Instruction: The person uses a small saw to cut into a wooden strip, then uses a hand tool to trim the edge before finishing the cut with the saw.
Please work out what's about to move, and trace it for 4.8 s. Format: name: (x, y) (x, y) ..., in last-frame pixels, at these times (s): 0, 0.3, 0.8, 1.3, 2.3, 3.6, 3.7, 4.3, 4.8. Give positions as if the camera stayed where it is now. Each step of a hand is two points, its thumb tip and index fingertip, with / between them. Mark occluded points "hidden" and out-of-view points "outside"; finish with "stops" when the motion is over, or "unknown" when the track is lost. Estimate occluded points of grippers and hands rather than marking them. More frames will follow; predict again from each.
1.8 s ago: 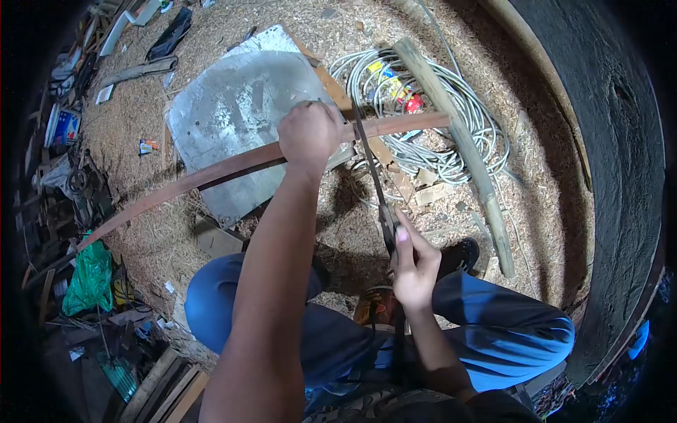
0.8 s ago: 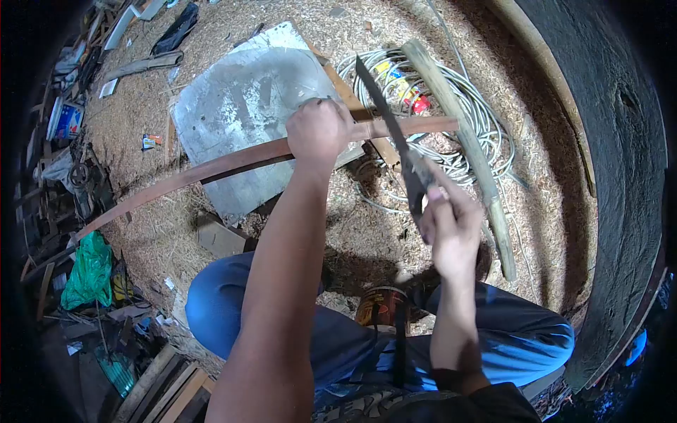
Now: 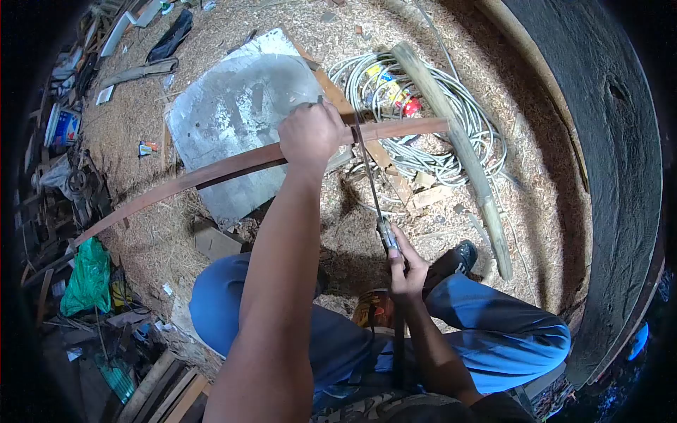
small hand saw: (379, 209) (374, 184) (372, 185) (374, 204) (378, 214) (374, 186) (377, 209) (373, 189) (371, 174)
right hand: (393, 247)/(395, 224) (387, 222)/(387, 203) (405, 232)/(398, 198) (409, 253)/(385, 222) (409, 262)/(400, 232) (412, 244)/(403, 209) (413, 258)/(398, 225) (398, 226)/(401, 197) (383, 209)/(387, 185)

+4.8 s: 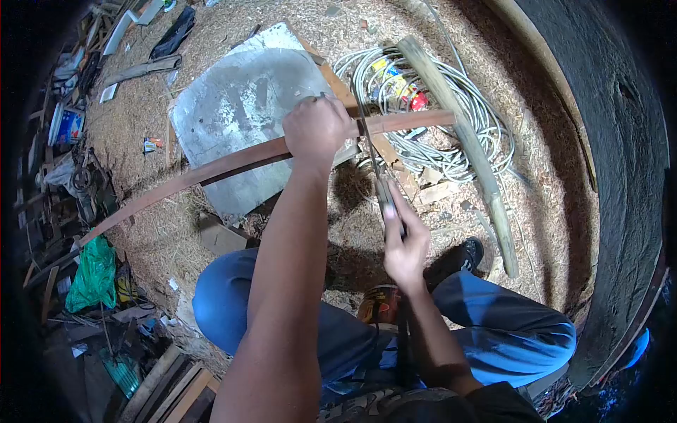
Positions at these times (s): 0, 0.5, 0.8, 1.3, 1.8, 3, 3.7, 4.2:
small hand saw: (377, 170) (377, 165) (384, 198) (374, 149) (372, 149) (392, 183) (390, 187) (390, 201)
right hand: (389, 206)/(393, 181) (393, 201)/(394, 177) (401, 234)/(402, 207) (393, 179)/(389, 158) (392, 186)/(392, 162) (414, 222)/(411, 197) (413, 229)/(411, 204) (408, 237)/(409, 213)

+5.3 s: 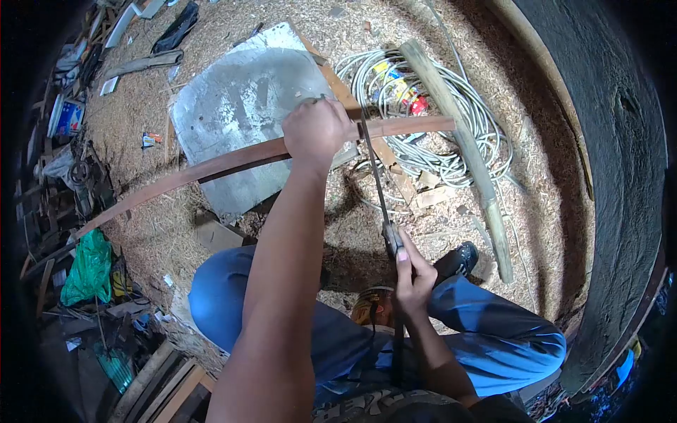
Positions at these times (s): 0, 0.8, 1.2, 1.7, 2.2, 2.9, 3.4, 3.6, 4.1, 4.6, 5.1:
small hand saw: (384, 213) (379, 182) (374, 172) (375, 182) (379, 197) (375, 183) (374, 166) (380, 198) (381, 201) (381, 200) (383, 213)
right hand: (402, 248)/(403, 227) (394, 218)/(393, 197) (389, 205)/(388, 184) (390, 213)/(388, 194) (394, 229)/(394, 209) (389, 214)/(390, 192) (390, 199)/(390, 181) (396, 231)/(396, 209) (397, 235)/(397, 215) (396, 234)/(398, 212) (397, 244)/(401, 220)

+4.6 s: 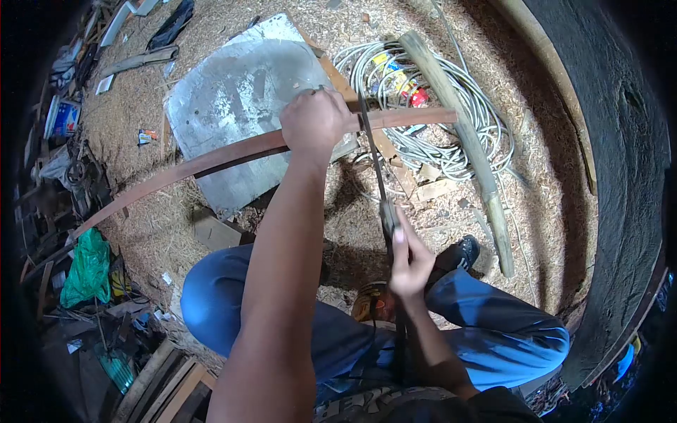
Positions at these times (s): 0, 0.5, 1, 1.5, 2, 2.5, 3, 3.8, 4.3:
small hand saw: (382, 192) (384, 206) (384, 207) (385, 210) (386, 206) (382, 205) (380, 195) (380, 201) (381, 203)
right hand: (398, 228)/(400, 205) (400, 238)/(403, 214) (398, 240)/(399, 219) (399, 244)/(400, 225) (398, 239)/(398, 218) (400, 237)/(398, 217) (399, 227)/(396, 208) (405, 240)/(392, 216) (417, 257)/(407, 214)

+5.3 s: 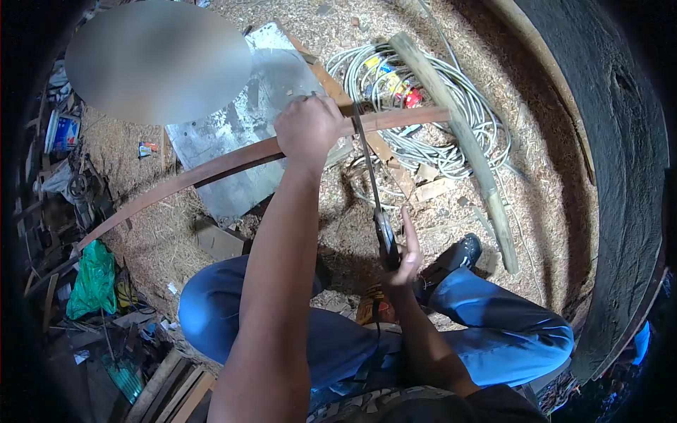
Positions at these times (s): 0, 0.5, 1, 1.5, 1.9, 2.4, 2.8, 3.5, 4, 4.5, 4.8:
small hand saw: (377, 198) (377, 199) (378, 203) (377, 201) (375, 183) (375, 188) (367, 150) (371, 179) (373, 180) (375, 191) (368, 155)
right hand: (416, 249)/(407, 205) (414, 251)/(402, 210) (419, 242)/(405, 213) (418, 247)/(414, 206) (426, 238)/(422, 195) (441, 236)/(425, 192) (438, 199)/(420, 161) (395, 217)/(392, 188) (380, 213)/(388, 191) (383, 224)/(390, 201) (380, 185)/(385, 167)

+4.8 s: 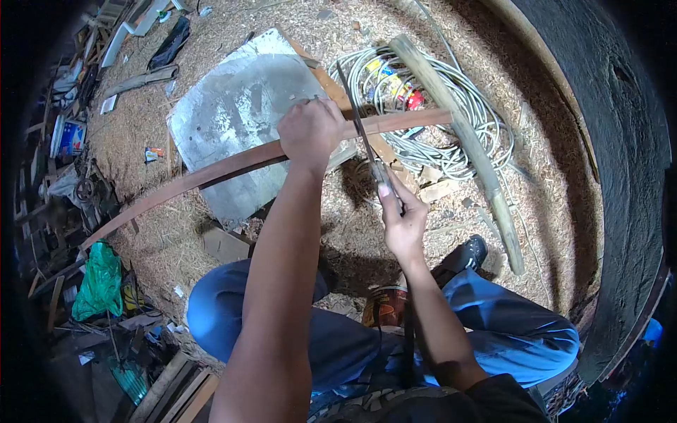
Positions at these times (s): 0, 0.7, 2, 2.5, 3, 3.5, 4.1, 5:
small hand saw: (370, 157) (378, 196) (374, 174) (375, 183) (379, 196) (382, 208) (377, 201) (380, 206)
right hand: (382, 187)/(387, 169) (386, 227)/(392, 204) (393, 205)/(390, 183) (393, 217)/(391, 195) (391, 227)/(392, 207) (397, 242)/(394, 222) (396, 233)/(397, 210) (425, 254)/(409, 216)

